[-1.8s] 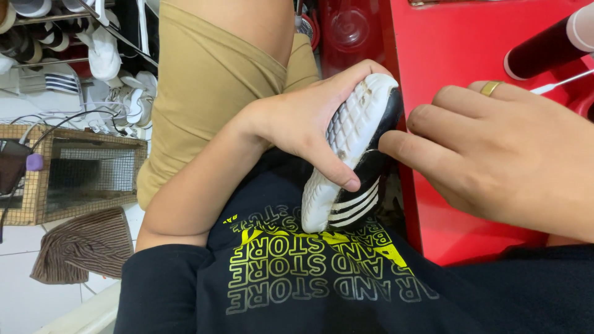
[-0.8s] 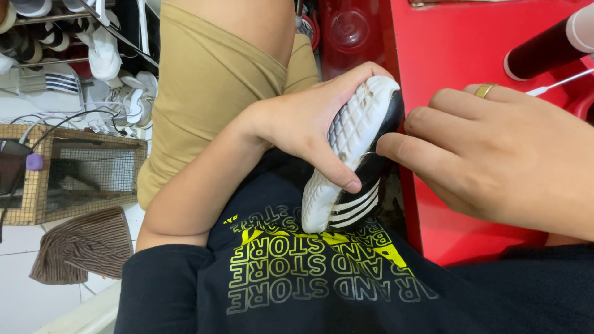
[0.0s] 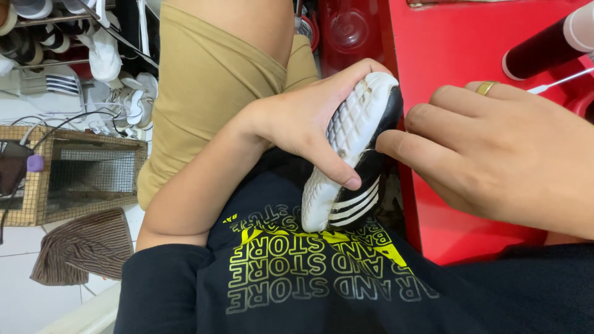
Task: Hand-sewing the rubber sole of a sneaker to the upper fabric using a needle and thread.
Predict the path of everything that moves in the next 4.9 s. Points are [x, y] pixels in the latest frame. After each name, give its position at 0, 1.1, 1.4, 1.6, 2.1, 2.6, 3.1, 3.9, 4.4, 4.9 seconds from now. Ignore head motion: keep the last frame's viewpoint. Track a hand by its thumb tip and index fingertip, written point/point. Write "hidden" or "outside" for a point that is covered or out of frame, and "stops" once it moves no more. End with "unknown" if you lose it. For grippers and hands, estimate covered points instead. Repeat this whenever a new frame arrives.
curved needle tool with white thread: [370, 149] [381, 147] [397, 146] [394, 147] [405, 135] [380, 144] [380, 148] [383, 138] stops
left hand: [358, 187]/[389, 96] [358, 189]/[389, 100] [366, 179]/[388, 101] [368, 171]/[388, 99] [383, 109]/[399, 80] [384, 106]/[399, 85] stops
right hand: [415, 145]/[390, 135] [425, 132]/[403, 126] [442, 111]/[420, 124] [437, 115]/[420, 125] [456, 97]/[429, 114] [449, 120]/[407, 116] [443, 125]/[400, 119] [429, 113]/[397, 105] [427, 112]/[396, 104] [427, 114]/[395, 109]

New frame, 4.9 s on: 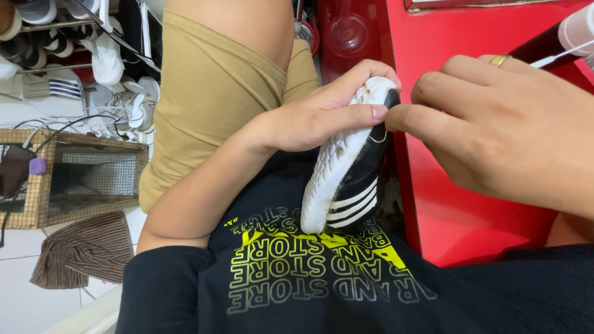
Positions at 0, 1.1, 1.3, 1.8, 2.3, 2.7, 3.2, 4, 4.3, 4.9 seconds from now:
curved needle tool with white thread: [380, 141] [381, 138] [381, 139] [380, 141] [379, 145] [389, 119] [388, 122] [382, 134] stops
left hand: [381, 111]/[397, 89] [382, 110]/[396, 88] [381, 111]/[395, 87] [381, 111]/[397, 89] [383, 111]/[397, 88] [380, 96]/[395, 90] stops
right hand: [425, 116]/[393, 111] [423, 112]/[396, 108] [423, 111]/[396, 110] [420, 116]/[395, 111] [420, 121]/[393, 117] [439, 83]/[409, 85] [435, 86]/[404, 86] [429, 101]/[398, 101] [430, 101]/[397, 100] [431, 93]/[399, 93]

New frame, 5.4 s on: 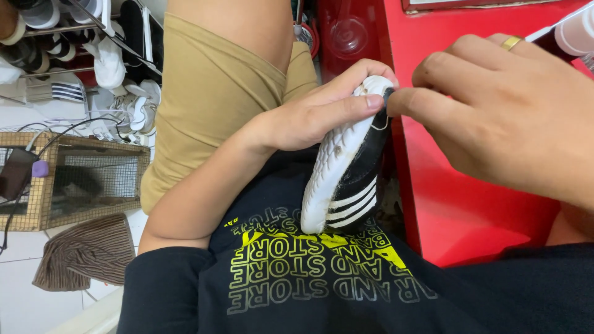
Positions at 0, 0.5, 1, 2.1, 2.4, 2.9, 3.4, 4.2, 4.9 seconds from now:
curved needle tool with white thread: [382, 129] [379, 136] [379, 138] [381, 133] [381, 131] [382, 129] [385, 119] [383, 126] [392, 104]
left hand: [377, 98]/[393, 91] [378, 100]/[396, 90] [378, 100]/[395, 90] [374, 78]/[386, 100] [377, 81]/[385, 103] [378, 81]/[386, 103] [378, 82]/[386, 100] [379, 83]/[385, 103] [372, 78]/[388, 98]
right hand: [425, 91]/[398, 92] [422, 103]/[393, 104] [422, 106]/[394, 107] [437, 100]/[401, 99] [439, 97]/[398, 97] [438, 91]/[392, 94] [438, 83]/[398, 88] [437, 88]/[396, 92] [430, 72]/[411, 74]

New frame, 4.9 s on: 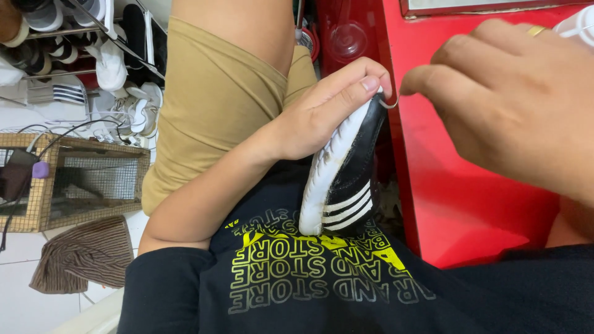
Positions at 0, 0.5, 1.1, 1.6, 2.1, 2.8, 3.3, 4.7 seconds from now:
curved needle tool with white thread: [393, 106] [382, 148] [366, 129] [369, 130] [365, 131] [357, 146] stops
left hand: [374, 80]/[389, 100] [373, 77]/[379, 83] [377, 80]/[380, 90] [376, 80]/[380, 90] stops
right hand: [430, 74]/[412, 77] [438, 120]/[402, 117] [417, 108]/[391, 105] [417, 111]/[388, 104] [415, 117]/[387, 110] [408, 134]/[380, 123] stops

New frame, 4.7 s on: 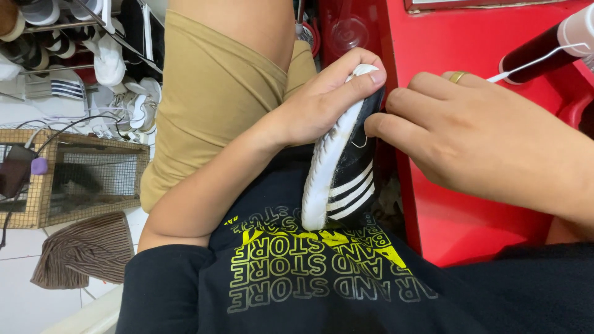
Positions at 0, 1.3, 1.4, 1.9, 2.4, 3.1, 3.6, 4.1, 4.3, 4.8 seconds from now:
curved needle tool with white thread: [361, 146] [362, 138] [363, 138] [363, 141] [365, 117] [380, 133] [364, 135] [366, 131] [366, 131] [365, 137]
left hand: [379, 75]/[382, 81] [377, 76]/[380, 83] [379, 76]/[380, 84] [379, 74]/[380, 82] [381, 83]/[383, 86] [360, 131]/[389, 79] [361, 116]/[391, 76] [363, 118]/[392, 76] stops
right hand: [408, 130]/[383, 123] [411, 118]/[389, 115] [413, 120]/[388, 116] [413, 123]/[389, 117] [414, 114]/[391, 108] [438, 115]/[399, 112] [419, 138]/[382, 121] [421, 135]/[385, 121] [423, 132]/[384, 122] [421, 138]/[386, 127]

